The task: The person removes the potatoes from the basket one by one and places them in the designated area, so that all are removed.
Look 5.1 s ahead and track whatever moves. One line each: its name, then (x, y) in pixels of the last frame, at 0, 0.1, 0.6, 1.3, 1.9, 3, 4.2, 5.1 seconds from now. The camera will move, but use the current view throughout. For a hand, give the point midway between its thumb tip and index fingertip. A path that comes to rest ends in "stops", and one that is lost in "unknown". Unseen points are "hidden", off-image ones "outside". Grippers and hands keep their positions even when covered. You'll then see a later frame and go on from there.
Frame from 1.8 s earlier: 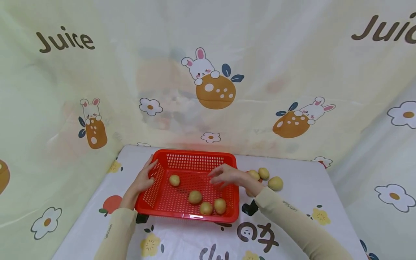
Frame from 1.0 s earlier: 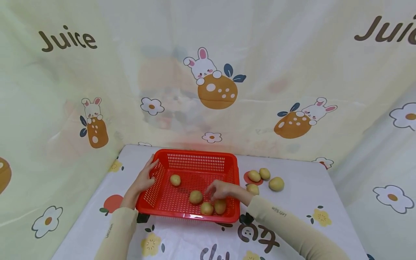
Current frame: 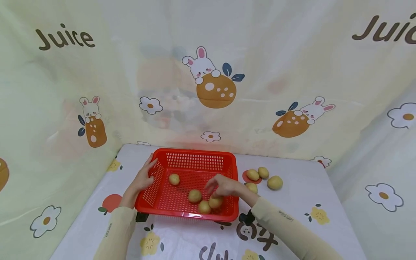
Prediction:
yellow potato: (216, 201) (215, 199) (222, 183) (254, 179) (265, 191) (264, 196) hidden (264, 196)
right hand: (215, 191) (215, 188) (225, 172) (259, 167) (272, 179) (272, 186) (221, 175) (208, 192)

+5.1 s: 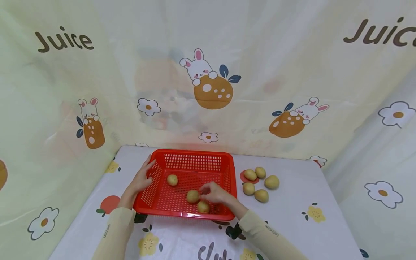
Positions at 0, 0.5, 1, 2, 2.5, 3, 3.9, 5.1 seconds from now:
brownish potato: (192, 196) (192, 197) (193, 197) (192, 198) (192, 197) (193, 191) (230, 182) (273, 195)
right hand: (206, 192) (202, 191) (200, 192) (198, 193) (198, 192) (201, 186) (238, 177) (280, 190)

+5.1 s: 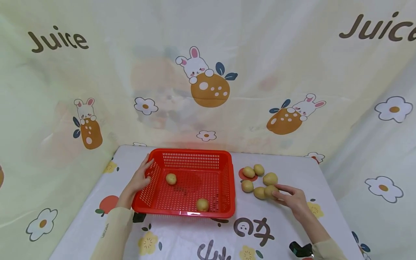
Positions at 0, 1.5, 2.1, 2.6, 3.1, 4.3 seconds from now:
brownish potato: (272, 192) (278, 199) stops
right hand: (278, 187) (285, 182) (267, 170) (247, 170) (239, 167) (208, 193)

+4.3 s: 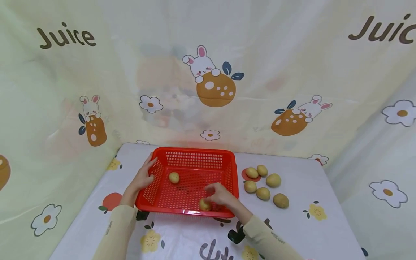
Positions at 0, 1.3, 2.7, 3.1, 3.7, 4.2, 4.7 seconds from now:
yellow potato: (205, 204) (210, 182) (298, 197) (300, 205) (296, 205) stops
right hand: (211, 193) (219, 177) (303, 193) (305, 200) (304, 199) (302, 185) (272, 168)

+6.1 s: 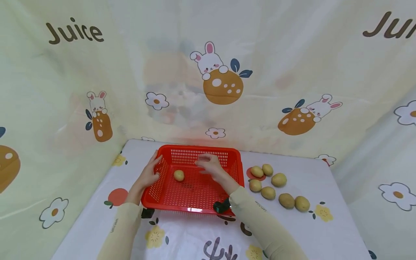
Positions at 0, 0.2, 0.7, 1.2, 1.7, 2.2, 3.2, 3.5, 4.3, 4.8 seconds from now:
small yellow potato: (179, 176) (179, 176) (179, 176) (179, 176) (179, 177) (187, 174) (223, 173) (240, 176) (279, 204) (275, 213)
right hand: (204, 158) (201, 159) (195, 164) (187, 166) (185, 168) (194, 165) (229, 164) (247, 167) (286, 193) (283, 203)

